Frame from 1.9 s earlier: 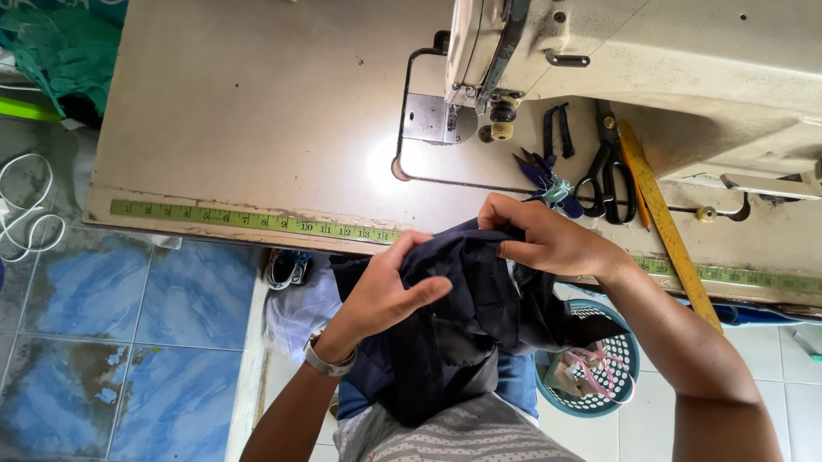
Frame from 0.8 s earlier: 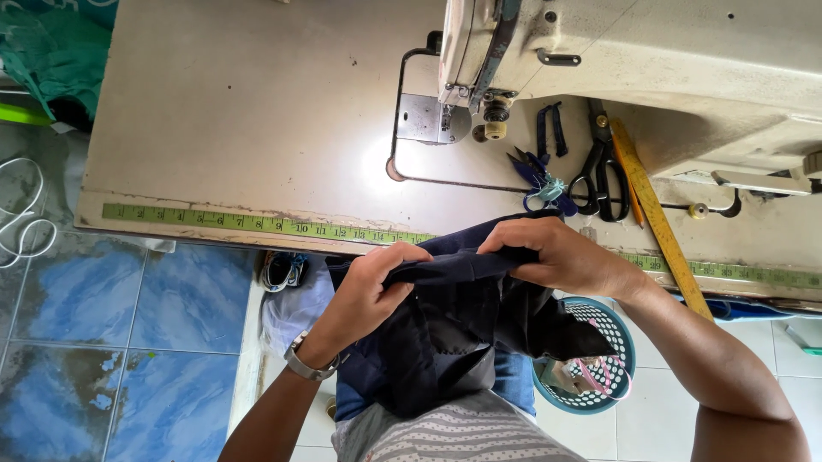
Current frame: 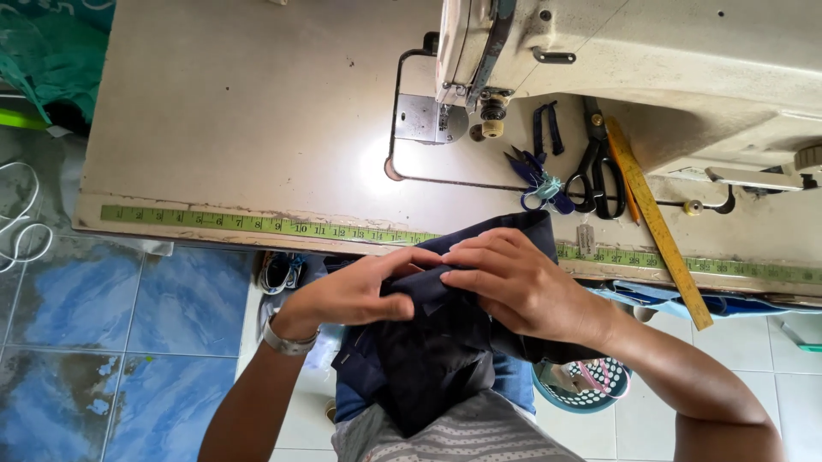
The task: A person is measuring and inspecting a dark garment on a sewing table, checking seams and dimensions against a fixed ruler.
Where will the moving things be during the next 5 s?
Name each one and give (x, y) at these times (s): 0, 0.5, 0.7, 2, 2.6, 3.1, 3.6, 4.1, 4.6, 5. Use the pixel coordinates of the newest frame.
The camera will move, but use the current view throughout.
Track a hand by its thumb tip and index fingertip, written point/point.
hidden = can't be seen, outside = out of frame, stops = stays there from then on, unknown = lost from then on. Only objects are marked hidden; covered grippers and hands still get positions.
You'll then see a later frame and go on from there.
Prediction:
dark navy garment: (437, 327) (439, 322) (447, 319) (458, 312) (459, 310) (463, 326) (458, 320) (455, 325) (452, 331) (456, 332)
left hand: (423, 310)/(447, 271) (468, 243)/(472, 270) (465, 256)/(473, 279) (444, 236)/(471, 251) (466, 289)/(470, 293) (462, 304)/(445, 296) (463, 294)/(441, 291) (455, 297)/(438, 297) (453, 294)/(456, 281) (461, 288)/(457, 282)
right hand: (473, 285)/(438, 277) (468, 313)/(456, 291) (476, 337)/(500, 312) (446, 354)/(450, 308) (442, 345)/(449, 327) (486, 284)/(474, 268) (481, 308)/(471, 282) (489, 294)/(492, 282) (482, 281)/(487, 282) (487, 284)/(486, 279)

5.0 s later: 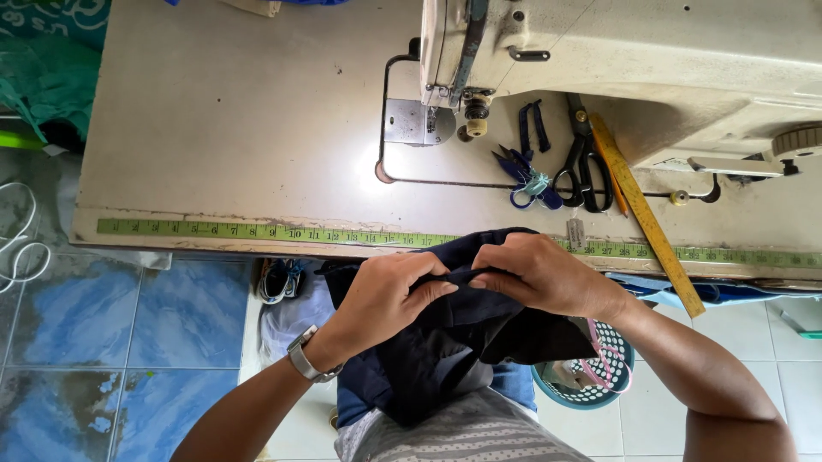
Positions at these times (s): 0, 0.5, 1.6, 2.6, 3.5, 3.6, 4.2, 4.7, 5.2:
dark navy garment: (447, 327) (450, 301) (410, 279) (396, 279) stops
left hand: (450, 284)/(447, 279) (419, 296)/(422, 253) (428, 238)/(443, 200) (424, 241)/(431, 196) (412, 198)/(417, 188) (414, 210)/(418, 191) (407, 194)/(405, 199) (414, 202)/(410, 204) (380, 227)/(396, 209)
right hand: (476, 279)/(475, 274) (508, 258)/(521, 262) (451, 208)/(460, 204) (445, 210)/(438, 207) (438, 204)/(435, 189) (438, 205)/(436, 192) (446, 198)/(438, 196) (438, 212)/(423, 198) (441, 222)/(419, 208)

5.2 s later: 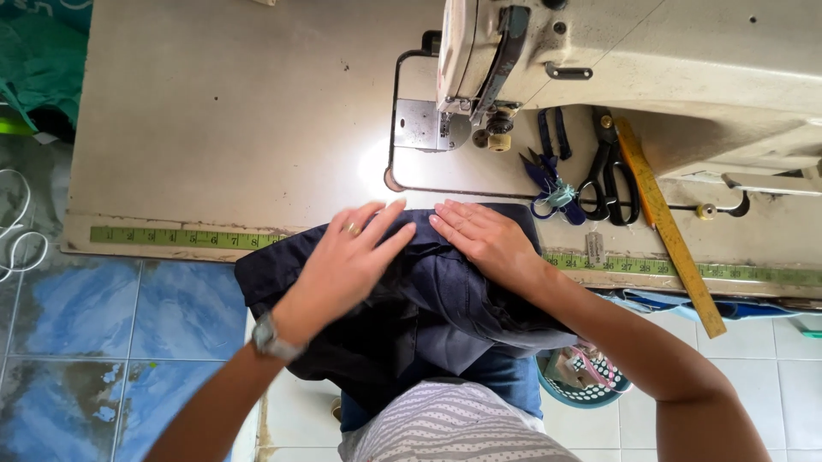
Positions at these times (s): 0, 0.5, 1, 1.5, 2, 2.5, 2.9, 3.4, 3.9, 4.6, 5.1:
left hand: (393, 245)/(411, 226) (412, 294)/(416, 292) (417, 301)/(407, 295) (453, 299)/(444, 261) (457, 313)/(454, 270) (431, 255)/(440, 240) (422, 254)/(426, 248) (415, 250)/(427, 243) (411, 252)/(429, 244) (418, 253)/(432, 244) (419, 265)/(444, 250)
right hand: (457, 236)/(433, 220) (461, 230)/(434, 218) (459, 233)/(433, 218) (460, 233)/(434, 218) (455, 243)/(429, 223) (455, 243)/(432, 224) (463, 239)/(432, 222) (460, 258)/(450, 253) (468, 255)/(456, 250) (492, 250)/(472, 242) (490, 241)/(488, 231)

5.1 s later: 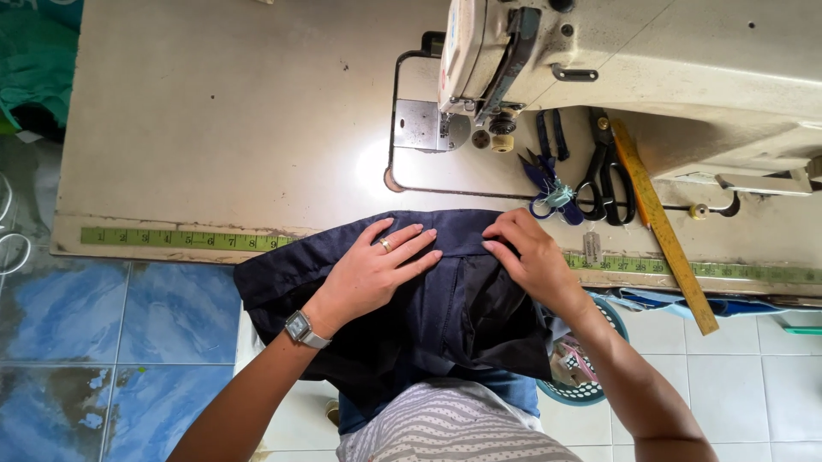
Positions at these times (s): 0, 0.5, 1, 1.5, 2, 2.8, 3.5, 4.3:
right hand: (486, 244)/(483, 234) (492, 237)/(495, 236) (491, 231)/(495, 234) (498, 219)/(503, 225) (455, 206)/(465, 210) (401, 210)/(412, 209) (439, 188)/(446, 195) (654, 298)/(650, 302)

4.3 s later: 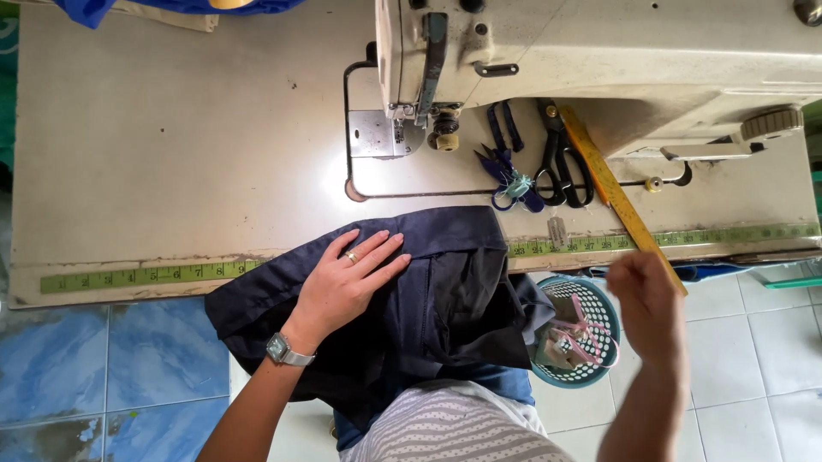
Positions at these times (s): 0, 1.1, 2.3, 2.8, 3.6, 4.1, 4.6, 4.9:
dark navy garment: (381, 308) (383, 300) (374, 313) (372, 322) (364, 313) (353, 278) stops
blue thread snips with light blue tie: (512, 184) (539, 269) (526, 203) stops
left hand: (371, 265)/(407, 257) (388, 263)/(411, 250) (383, 270)/(406, 257) (382, 275)/(403, 261) (250, 321)/(180, 301) (186, 206)/(177, 202) (253, 206)/(255, 201) (295, 239)/(294, 225)
right hand: (616, 272)/(613, 276) (516, 270)/(526, 253) (541, 235)/(542, 241) (434, 260)/(411, 250) (392, 295)/(373, 246) (405, 288)/(388, 239) (404, 280)/(389, 233) (403, 282)/(388, 232)

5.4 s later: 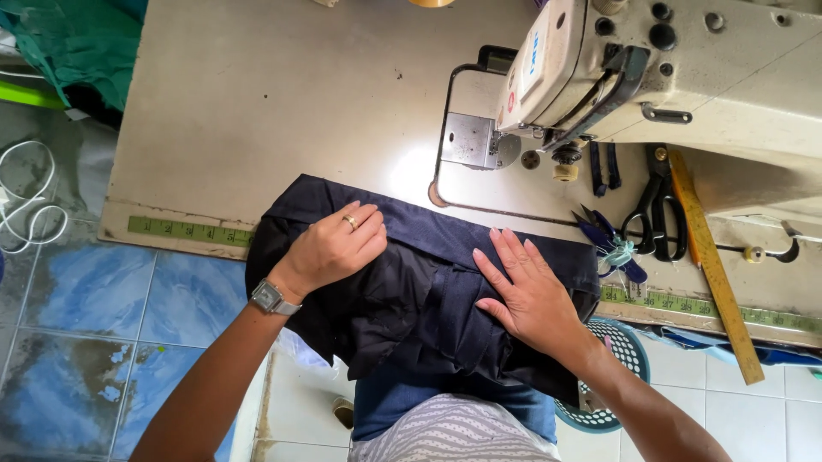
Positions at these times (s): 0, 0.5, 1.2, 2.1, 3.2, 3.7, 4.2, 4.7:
dark navy garment: (419, 287) (420, 286) (422, 294) (424, 300) (429, 300) (432, 299) stops
left hand: (385, 233)/(381, 231) (366, 240)/(386, 233) (439, 284)/(439, 229) (459, 278)/(446, 273) (461, 269)/(463, 263) (475, 273)/(463, 274) (449, 267)/(456, 269) (434, 285)/(457, 235)

